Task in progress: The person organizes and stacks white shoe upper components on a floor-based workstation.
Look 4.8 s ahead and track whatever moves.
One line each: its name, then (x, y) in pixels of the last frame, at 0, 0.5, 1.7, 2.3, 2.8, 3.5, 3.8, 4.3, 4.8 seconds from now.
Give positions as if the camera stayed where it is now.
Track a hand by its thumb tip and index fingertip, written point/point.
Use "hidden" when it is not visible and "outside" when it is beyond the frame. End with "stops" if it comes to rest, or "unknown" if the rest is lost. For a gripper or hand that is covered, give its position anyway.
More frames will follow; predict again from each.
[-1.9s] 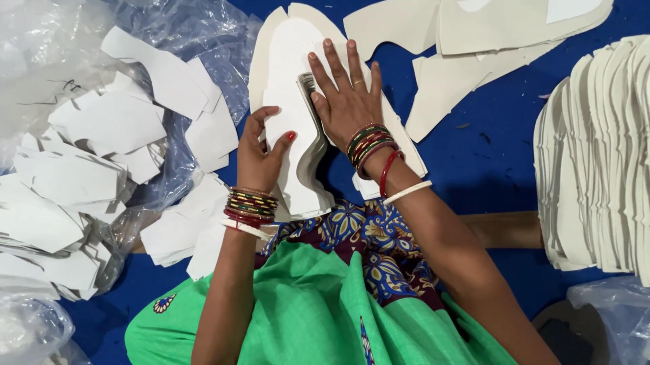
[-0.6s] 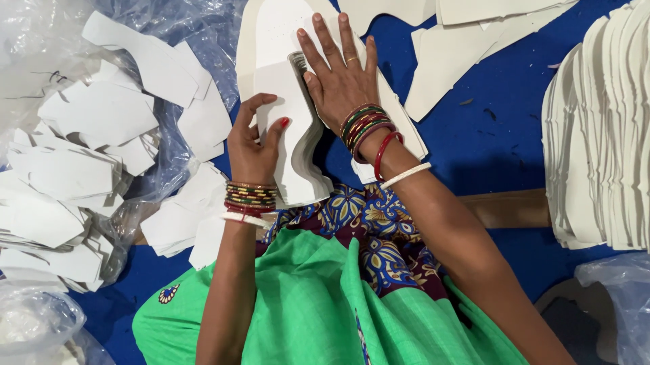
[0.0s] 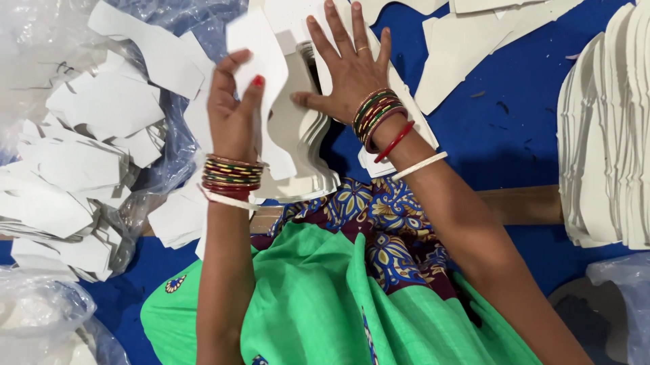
white curved side lining piece: (264, 86) (292, 122) (298, 121) (294, 122) (291, 122) (296, 128) (291, 131) stops
left hand: (259, 86)/(244, 57) (287, 116)/(278, 96) (299, 114)/(286, 93) (294, 110)/(281, 89) (294, 107)/(281, 87) (298, 111)/(284, 89) (297, 109)/(283, 88) (296, 178)/(291, 162) (296, 178)/(290, 167)
right hand: (292, 98)/(310, 16) (330, 63)/(309, 24) (330, 64)/(312, 23) (326, 68)/(305, 21) (327, 69)/(308, 21) (325, 71)/(304, 17) (303, 98)/(283, 55) (300, 93)/(292, 52) (296, 91)/(287, 49)

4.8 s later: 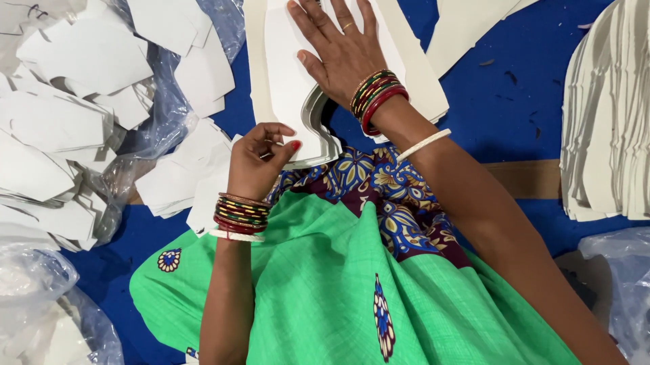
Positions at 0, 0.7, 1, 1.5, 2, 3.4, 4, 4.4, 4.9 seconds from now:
white curved side lining piece: (290, 96) (304, 75) (304, 75) (304, 75) (304, 75) hidden hidden hidden hidden
cream shoe upper with white toe cap: outside outside outside outside outside (302, 30) stops
white curved side lining piece with small hole: (209, 201) (209, 201) (209, 201) (209, 201) (209, 201) (209, 201) (234, 187) (218, 196) (113, 246)
left hand: (298, 147)/(292, 135) (319, 80)/(283, 33) (357, 80)/(304, 17) (352, 80)/(313, 22) (338, 84)/(314, 34) (274, 103)/(219, 79) (250, 209)/(217, 201) (220, 206)/(207, 207) (193, 241)/(171, 195)
right hand: (301, 49)/(292, 1) (308, 55)/(295, 5) outside outside outside (425, 121)/(402, 108) (317, 162)/(299, 148) (270, 216)/(248, 211) (206, 252)/(150, 214)

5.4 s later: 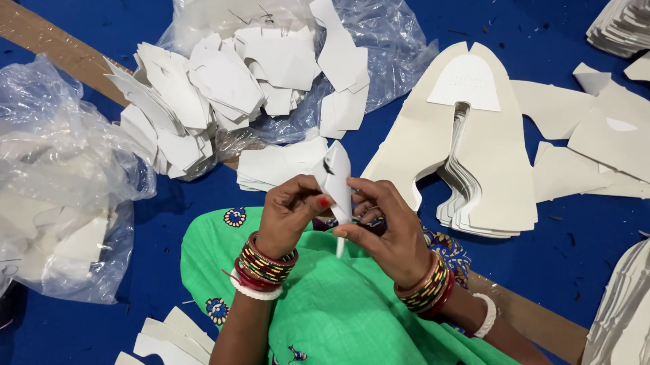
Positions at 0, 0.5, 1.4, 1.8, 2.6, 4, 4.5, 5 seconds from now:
white curved side lining piece: (343, 203) (378, 206) (403, 221) (413, 194) (505, 161) (494, 159) stops
white curved side lining piece with small hole: (333, 180) (329, 197) (318, 175) (301, 177) (324, 164) stops
left hand: (324, 200)/(324, 196) (319, 189)/(319, 183) (306, 151)/(304, 148) (286, 156)/(285, 153) (457, 130)/(474, 106) (459, 129)/(479, 113) (476, 154)/(480, 120) (472, 165)/(477, 122)
right hand: (337, 232)/(351, 179) (380, 184)/(377, 177) (417, 202)/(409, 198) (422, 213)/(418, 174) (518, 158)/(518, 155) (507, 159)/(514, 157) (503, 158)/(507, 157) (504, 211)/(538, 168)

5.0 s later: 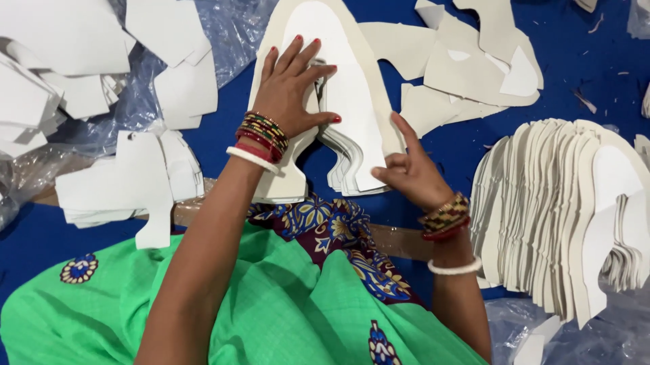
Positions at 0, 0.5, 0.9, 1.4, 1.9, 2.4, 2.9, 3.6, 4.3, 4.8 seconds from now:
white curved side lining piece with small hole: (145, 182) (145, 182) (145, 182) (145, 182) (145, 182) (145, 182) (121, 172) (128, 169) (173, 222) (266, 287)
left hand: (337, 123)/(332, 70) (336, 124)/(332, 71) (336, 123)/(330, 71) (339, 121)/(335, 70) (213, 70)/(209, 38) (170, 177)/(96, 150) (144, 158)/(103, 141) (142, 154)/(96, 140) (192, 176)/(174, 147) (251, 228)/(251, 196)
right hand: (373, 172)/(396, 117) (373, 176)/(386, 147) (363, 173)/(373, 162) (329, 177)/(374, 135) (313, 117)/(337, 70) (324, 110)/(349, 64) (327, 115)/(349, 69) (354, 107)/(355, 91) (239, 198)/(238, 182) (276, 185)/(277, 179)

